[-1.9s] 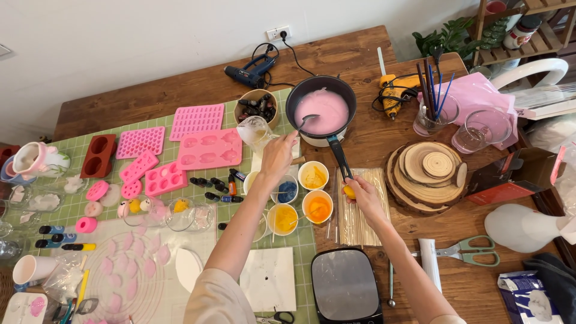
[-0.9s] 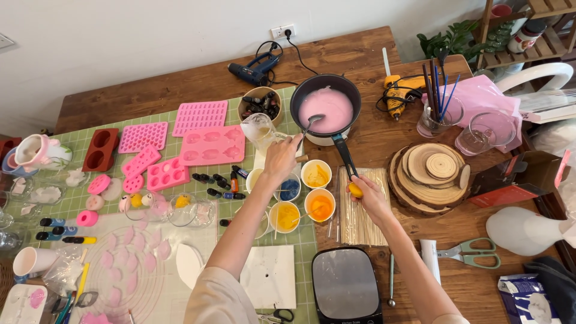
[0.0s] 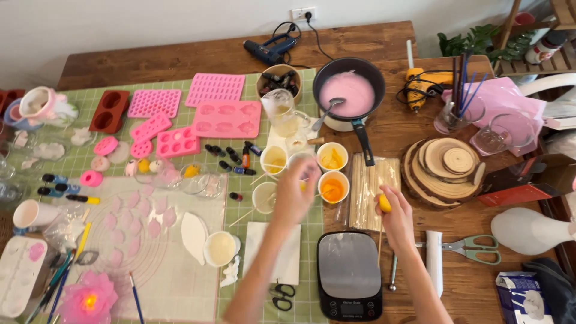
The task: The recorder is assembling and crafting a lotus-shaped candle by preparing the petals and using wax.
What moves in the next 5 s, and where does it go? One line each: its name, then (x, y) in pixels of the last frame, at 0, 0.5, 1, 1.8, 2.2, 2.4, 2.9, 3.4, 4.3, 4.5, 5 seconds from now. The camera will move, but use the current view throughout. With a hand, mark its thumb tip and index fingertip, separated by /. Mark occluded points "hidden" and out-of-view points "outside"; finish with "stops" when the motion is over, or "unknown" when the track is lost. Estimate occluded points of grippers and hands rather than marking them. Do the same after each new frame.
yellow wax lotus pod: (384, 203) (301, 261) (207, 316) (214, 323) outside outside outside outside outside outside outside
wooden skewer: (380, 236) (301, 282) outside outside outside outside outside outside outside outside outside
left hand: (318, 172)/(320, 159) (302, 277)/(294, 271) outside outside outside outside outside outside outside outside outside
right hand: (387, 189)/(379, 186) (311, 251)/(301, 242) (202, 322)/(212, 295) (225, 319)/(204, 315) outside outside outside outside outside outside outside

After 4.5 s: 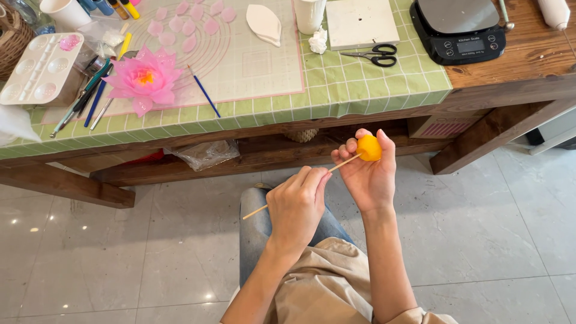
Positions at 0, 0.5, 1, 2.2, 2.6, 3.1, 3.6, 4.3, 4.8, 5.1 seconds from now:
yellow wax lotus pod: (369, 148) (363, 151) (345, 170) (377, 124) (372, 124) (362, 125) (339, 156) (345, 158) (349, 152) (344, 155)
wooden skewer: (302, 186) (330, 173) hidden (310, 166) (310, 167) (315, 164) hidden hidden hidden hidden
left hand: (329, 175)/(323, 175) (328, 175)/(330, 177) (325, 176)/(323, 182) (333, 156)/(334, 156) (334, 156)/(333, 157) (331, 152)/(330, 153) (329, 162)/(331, 155) (329, 168)/(331, 176) (328, 165)/(326, 173) (328, 167)/(330, 169)
right hand: (383, 131)/(363, 137) (349, 149)/(347, 142) (321, 175)/(324, 167) (385, 108)/(372, 114) (380, 111)/(367, 115) (364, 114)/(357, 114) (313, 175)/(317, 141) (320, 170)/(324, 161) (326, 161)/(326, 152) (320, 166)/(323, 157)

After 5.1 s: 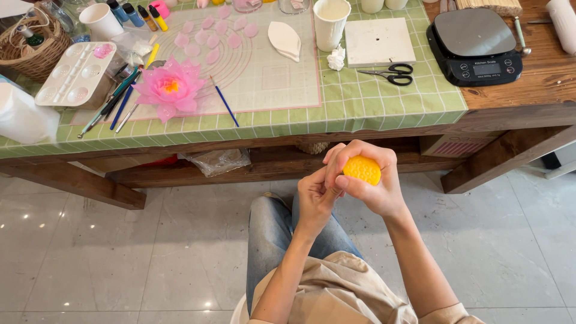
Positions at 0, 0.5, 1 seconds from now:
right hand: (337, 180)/(340, 171) (334, 182)/(337, 175) (336, 167)/(340, 159)

